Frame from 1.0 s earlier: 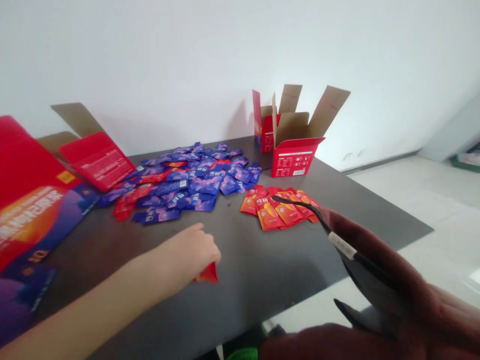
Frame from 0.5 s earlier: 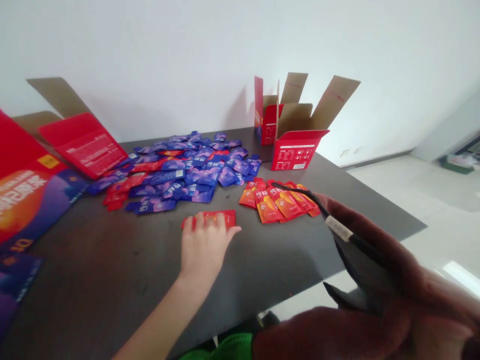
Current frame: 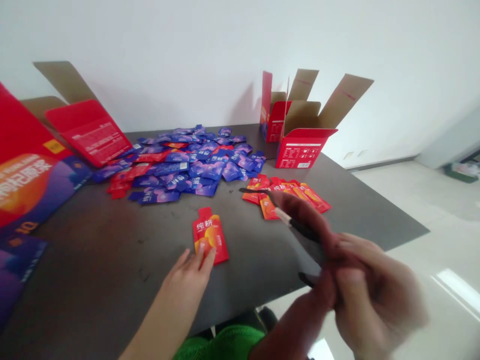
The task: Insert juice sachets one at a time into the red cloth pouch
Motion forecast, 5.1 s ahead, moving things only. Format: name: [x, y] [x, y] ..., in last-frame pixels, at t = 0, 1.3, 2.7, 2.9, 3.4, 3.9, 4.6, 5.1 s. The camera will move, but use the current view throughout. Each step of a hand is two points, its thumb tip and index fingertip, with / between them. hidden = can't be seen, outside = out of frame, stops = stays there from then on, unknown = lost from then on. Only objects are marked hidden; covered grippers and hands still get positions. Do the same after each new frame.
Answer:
reddish-brown cloth with black trim: [315, 275] [239, 268] [236, 269] [229, 242] [235, 266] [226, 280] [233, 279] [229, 248]
red-orange juice sachet: [210, 237] [198, 266] [195, 267] [200, 260] [196, 263] [200, 269] [209, 226] [205, 257]
left hand: [196, 268]/[213, 254] [193, 305]/[205, 283] [194, 299]/[207, 280] [190, 295]/[208, 279] [197, 295]/[210, 278] [200, 292]/[211, 279] [197, 291]/[213, 277] [204, 287]/[216, 276]
right hand: [308, 258]/[303, 240] [189, 239]/[187, 237] [188, 251]/[187, 248] [186, 216]/[187, 213] [189, 243]/[187, 241] [185, 250]/[186, 248] [194, 264]/[190, 264] [187, 221]/[188, 216]

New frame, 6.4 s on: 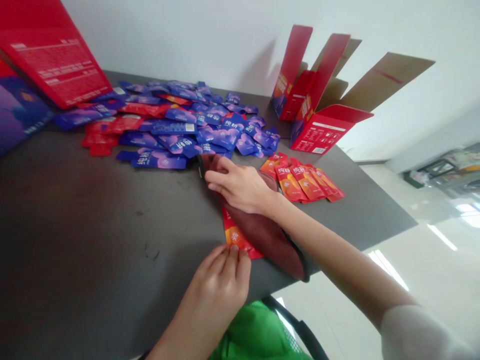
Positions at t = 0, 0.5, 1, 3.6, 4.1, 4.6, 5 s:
reddish-brown cloth with black trim: [258, 220] [265, 227] hidden hidden [278, 231] [377, 259] [400, 277]
red-orange juice sachet: [236, 234] [238, 232] [305, 128] hidden hidden hidden hidden
red-orange juice sachet: hidden hidden hidden [167, 107] [150, 68] [196, 155] [237, 234]
left hand: [237, 266]/[245, 253] [240, 268]/[249, 253] [299, 181]/[289, 177] [174, 111]/[167, 105] [152, 62]/[142, 55] unknown

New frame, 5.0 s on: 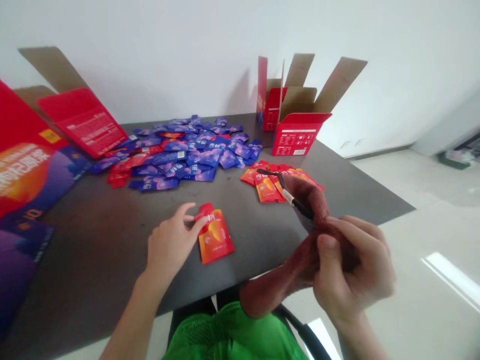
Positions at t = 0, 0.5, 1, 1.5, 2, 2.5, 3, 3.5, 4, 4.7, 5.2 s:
reddish-brown cloth with black trim: [301, 245] [238, 263] [227, 261] [222, 259] [227, 255] [220, 264] [229, 260] [224, 268] [229, 238] [231, 247] [226, 261]
red-orange juice sachet: [214, 234] [194, 236] [188, 254] [191, 249] [190, 251] [196, 248] [192, 256] [195, 255] [197, 248] [197, 251] [194, 252]
left hand: [205, 219]/[197, 210] [195, 272]/[213, 256] [169, 302]/[196, 272] [182, 285]/[200, 269] [189, 285]/[203, 269] [188, 283]/[205, 267] [187, 285]/[204, 269] [181, 287]/[204, 269] [182, 284]/[205, 268] [189, 281]/[206, 269] [187, 282]/[208, 268]
right hand: [317, 233]/[323, 221] [192, 236]/[193, 230] [181, 240]/[182, 238] [176, 221]/[181, 216] [178, 234]/[183, 232] [178, 226]/[180, 219] [183, 249]/[187, 244] [179, 241]/[183, 240] [183, 213]/[186, 211] [182, 224]/[185, 222] [184, 246]/[189, 243]

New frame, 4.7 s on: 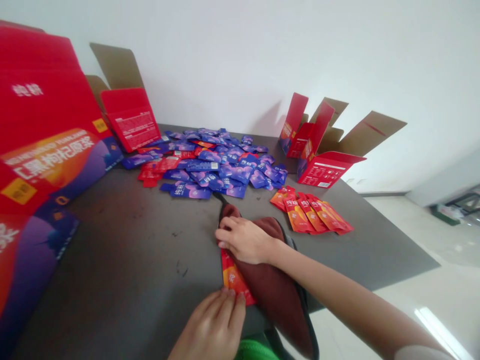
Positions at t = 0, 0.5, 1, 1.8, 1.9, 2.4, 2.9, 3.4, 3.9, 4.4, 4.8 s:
reddish-brown cloth with black trim: [271, 278] [280, 298] [273, 277] [275, 288] [274, 280] [281, 295] [275, 276] [284, 304] [266, 263] [279, 297] [272, 269]
left hand: [229, 314]/[242, 300] [223, 313]/[241, 298] [227, 313]/[242, 299] [222, 312]/[242, 301] stops
right hand: [219, 243]/[220, 240] [232, 271]/[234, 267] [222, 255]/[220, 253] [224, 268]/[222, 266] [220, 251]/[218, 248] [230, 262]/[230, 260] [219, 246]/[219, 243] [227, 279]/[224, 275] [217, 229]/[216, 227] [233, 279]/[232, 277] [218, 238]/[216, 235]

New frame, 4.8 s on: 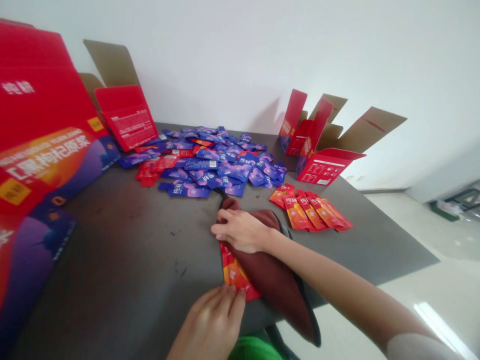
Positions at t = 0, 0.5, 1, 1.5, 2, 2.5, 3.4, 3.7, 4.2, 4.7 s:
reddish-brown cloth with black trim: [271, 268] [282, 298] [266, 253] [274, 287] [271, 266] [274, 277] [273, 277] [262, 249] [274, 284] [329, 296]
red-orange juice sachet: [235, 272] [230, 281] [239, 269] [227, 274] [234, 266] [234, 272] [233, 271] [237, 265] [230, 272] [254, 234]
left hand: [219, 309]/[243, 296] [219, 309]/[241, 304] [220, 311]/[242, 294] [227, 312]/[239, 290] [225, 309]/[240, 288] [229, 313]/[241, 295] [228, 309]/[241, 293] [228, 310]/[241, 291] [223, 309]/[241, 291] [247, 260]/[251, 259]
right hand: [217, 237]/[215, 234] [229, 272]/[228, 269] [218, 222]/[218, 220] [228, 269]/[225, 267] [222, 228]/[223, 226] [218, 245]/[214, 242] [220, 247]/[218, 246] [217, 217]/[218, 216] [222, 256]/[219, 255] [336, 246]/[327, 244]

